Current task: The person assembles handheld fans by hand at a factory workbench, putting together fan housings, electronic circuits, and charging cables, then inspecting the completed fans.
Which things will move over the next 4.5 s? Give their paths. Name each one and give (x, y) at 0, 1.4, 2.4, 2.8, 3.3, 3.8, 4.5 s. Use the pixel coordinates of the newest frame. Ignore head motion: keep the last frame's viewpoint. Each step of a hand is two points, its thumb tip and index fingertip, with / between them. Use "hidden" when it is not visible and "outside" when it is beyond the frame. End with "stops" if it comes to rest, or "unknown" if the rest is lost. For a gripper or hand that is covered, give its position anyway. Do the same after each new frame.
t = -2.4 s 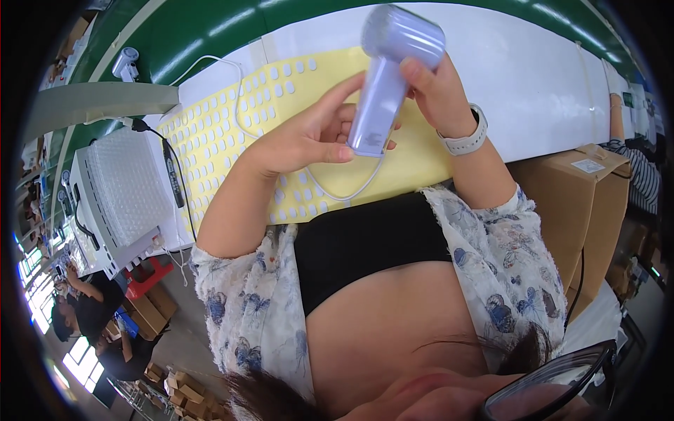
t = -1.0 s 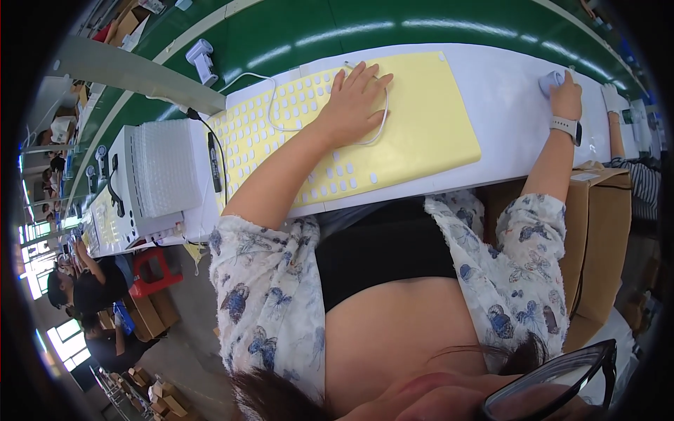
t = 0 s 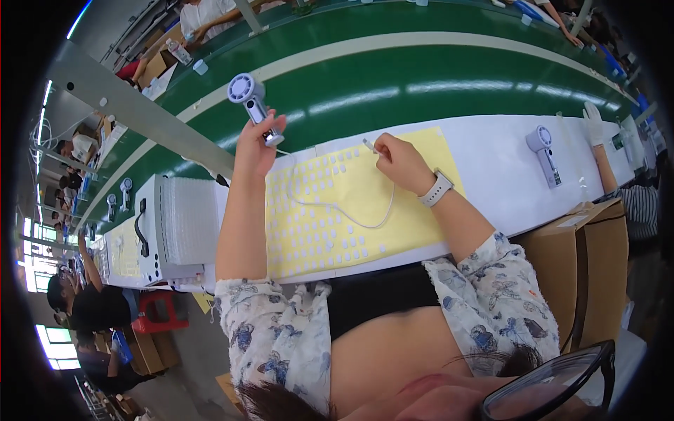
lavender handheld fan: (254, 107) (291, 161) (291, 159) (337, 165) (353, 171) stops
white charging cable: (326, 205) (354, 226) (352, 239) (326, 200) stops
left hand: (269, 120)/(265, 110) (345, 170)/(323, 152) (310, 158)/(315, 152) (360, 194)/(356, 166) (374, 207)/(372, 175) (370, 200)/(370, 172) (373, 204)/(371, 178)
right hand: (380, 157)/(377, 150) (354, 194)/(353, 206) (354, 216)/(358, 221) (368, 180)/(361, 163) (361, 192)/(357, 175) stops

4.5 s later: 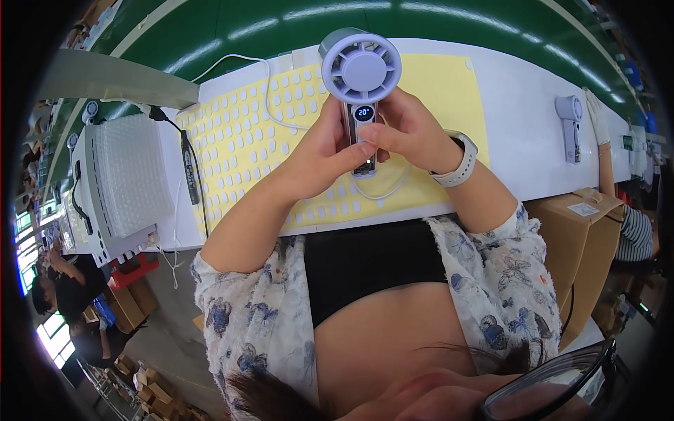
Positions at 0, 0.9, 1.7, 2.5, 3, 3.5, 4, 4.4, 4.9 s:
lavender handheld fan: (362, 102) (418, 82) (470, 96) (447, 91) (413, 94) (415, 97) (409, 90) (590, 178) (516, 77)
left hand: (374, 142)/(371, 102) (381, 165)/(395, 118) (374, 149)/(369, 91) (381, 156)/(368, 90) (390, 202)/(382, 93) (396, 200)/(393, 100) (392, 161)/(394, 103) (375, 119)/(359, 62) (369, 116)/(360, 70)
right hand: (361, 128)/(349, 102) (450, 70)/(413, 29) (483, 47)/(406, 22) (469, 68)/(408, 25) (467, 45)/(413, 26) (456, 46)/(401, 41) (406, 70)/(399, 40) (575, 162)/(556, 66) (515, 79)/(541, 41)

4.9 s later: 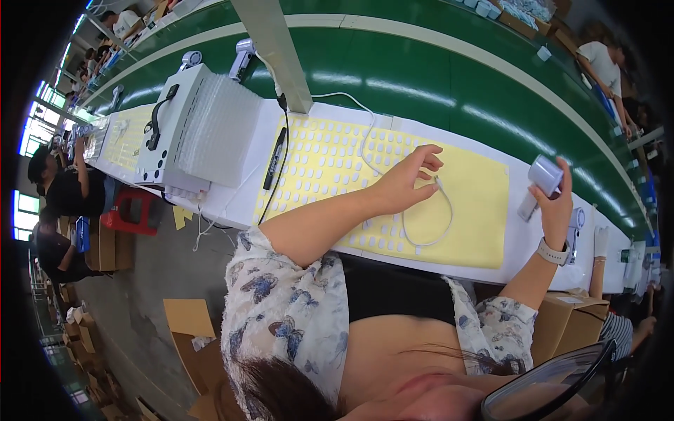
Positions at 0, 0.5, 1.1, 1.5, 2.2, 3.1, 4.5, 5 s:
lavender handheld fan: (540, 186) (570, 224) (570, 239) stops
lavender handheld fan: (242, 59) (242, 59) (242, 59) (242, 59) (242, 59) (242, 59) (439, 118) (417, 132)
white charging cable: (377, 173) (377, 173) (377, 173) (377, 173) (377, 173) (377, 173) (403, 207) (395, 213)
left hand: (435, 188)/(441, 153) (429, 235)/(451, 206) outside (458, 229)/(470, 225) (445, 205)/(453, 197) (448, 203)/(455, 190) (427, 141)/(435, 125) (433, 158)/(429, 131)
right hand: (539, 191)/(566, 165) (570, 229)/(585, 219) (445, 177)/(454, 166) (447, 177)/(456, 172) (457, 175)/(468, 174) (460, 160)/(459, 166) (431, 189)/(432, 190) (425, 203)/(428, 202)

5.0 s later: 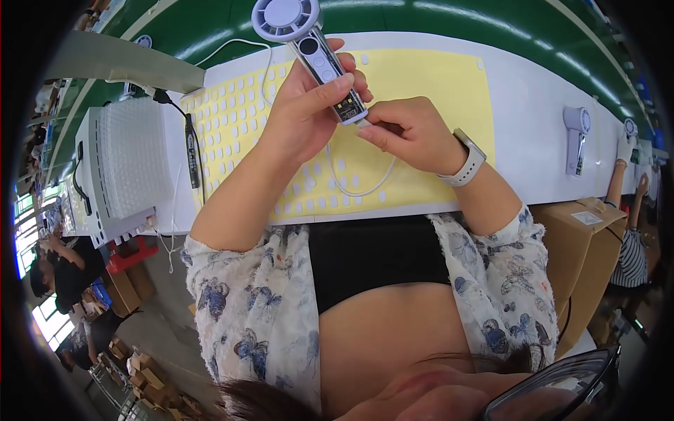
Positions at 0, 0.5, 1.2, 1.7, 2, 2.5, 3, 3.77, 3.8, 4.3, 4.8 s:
lavender handheld fan: (311, 53) (310, 55) (276, 46) (387, 92) (387, 90) (386, 88) (386, 89) (404, 80) (408, 82) (464, 95) (483, 99)
white charging cable: (331, 160) (334, 163) (329, 155) (305, 115) stops
left hand: (345, 77)/(337, 42) (363, 89)/(328, 42) (313, 49)/(301, 35) (391, 131)/(390, 88) (391, 128)/(390, 91) (387, 126)/(389, 92) (388, 124)/(389, 90) (394, 136)/(377, 80) (393, 136)/(375, 79) (394, 160)/(396, 104) (393, 153)/(394, 86)
right hand: (364, 135)/(372, 131) (364, 128)/(366, 137) (368, 127)/(360, 128) (382, 110)/(370, 81) (377, 109)/(369, 82) (376, 109)/(366, 81) (376, 111)/(366, 81) (403, 93)/(404, 47) (406, 92)/(406, 45) (516, 72)/(439, 14) (498, 40)/(426, 19)

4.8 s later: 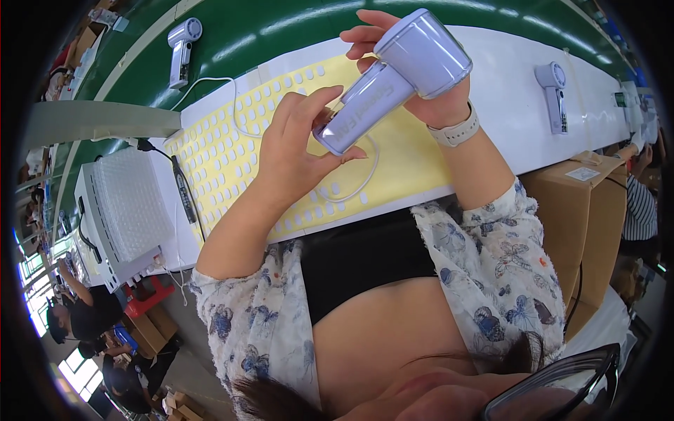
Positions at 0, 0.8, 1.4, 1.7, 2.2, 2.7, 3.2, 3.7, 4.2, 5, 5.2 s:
lavender handheld fan: (395, 82) (371, 85) (358, 87) (375, 65) (488, 61) (533, 69) (556, 96) stops
lavender handheld fan: (182, 52) (182, 52) (182, 52) (182, 52) (182, 52) (182, 52) (182, 52) (208, 21) (123, 179) (113, 171) (115, 179)
white charging cable: (255, 136) (255, 136) (255, 136) (255, 136) (255, 136) (255, 136) (255, 136) (255, 136) (255, 136) (297, 172) (299, 175)
left hand: (362, 154)/(344, 91) (371, 201)/(341, 91) (352, 183)/(367, 96) (363, 145)/(349, 79) (351, 122)/(349, 87) (340, 124)/(339, 90) (345, 118)/(344, 88) (328, 82)/(318, 59) (245, 58)/(272, 52) (263, 75)/(269, 69) (270, 77)/(267, 69)
right hand: (436, 16)/(363, 16) (429, 16)/(361, 8) (398, 38)/(363, 26) (402, 55)/(425, 5) (532, 68)/(538, 8) (528, 79)/(540, 53) (375, 32)/(368, 3) (298, 26)/(286, 9) (340, 109)/(337, 94) (323, 137)/(333, 140) (325, 131)/(335, 136)

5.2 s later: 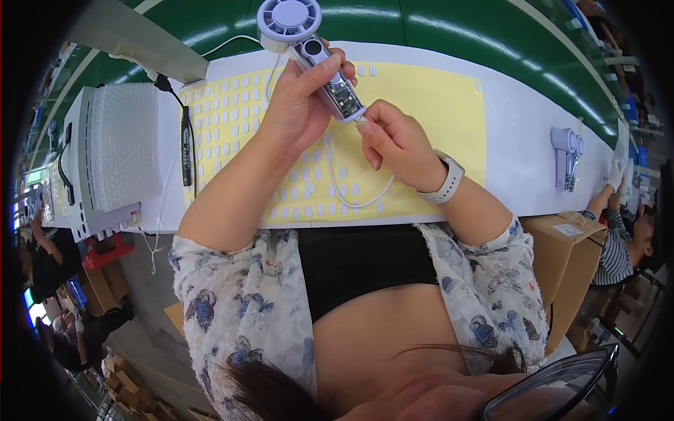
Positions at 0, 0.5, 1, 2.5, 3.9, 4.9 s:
lavender handheld fan: (313, 55) (324, 43) (320, 43) (415, 99) (434, 88) (555, 113)
white charging cable: (331, 163) (326, 163) (331, 157) (304, 116) stops
left hand: (333, 58)/(326, 49) (360, 79)/(342, 49) (352, 68)/(342, 53) (390, 137)/(392, 104) (391, 134)/(377, 86) (375, 130)/(379, 74)
right hand: (360, 128)/(367, 135) (371, 118)/(375, 129) (375, 110)/(368, 124) (378, 121)/(371, 93) (390, 108)/(392, 66) (505, 73)/(438, 33)

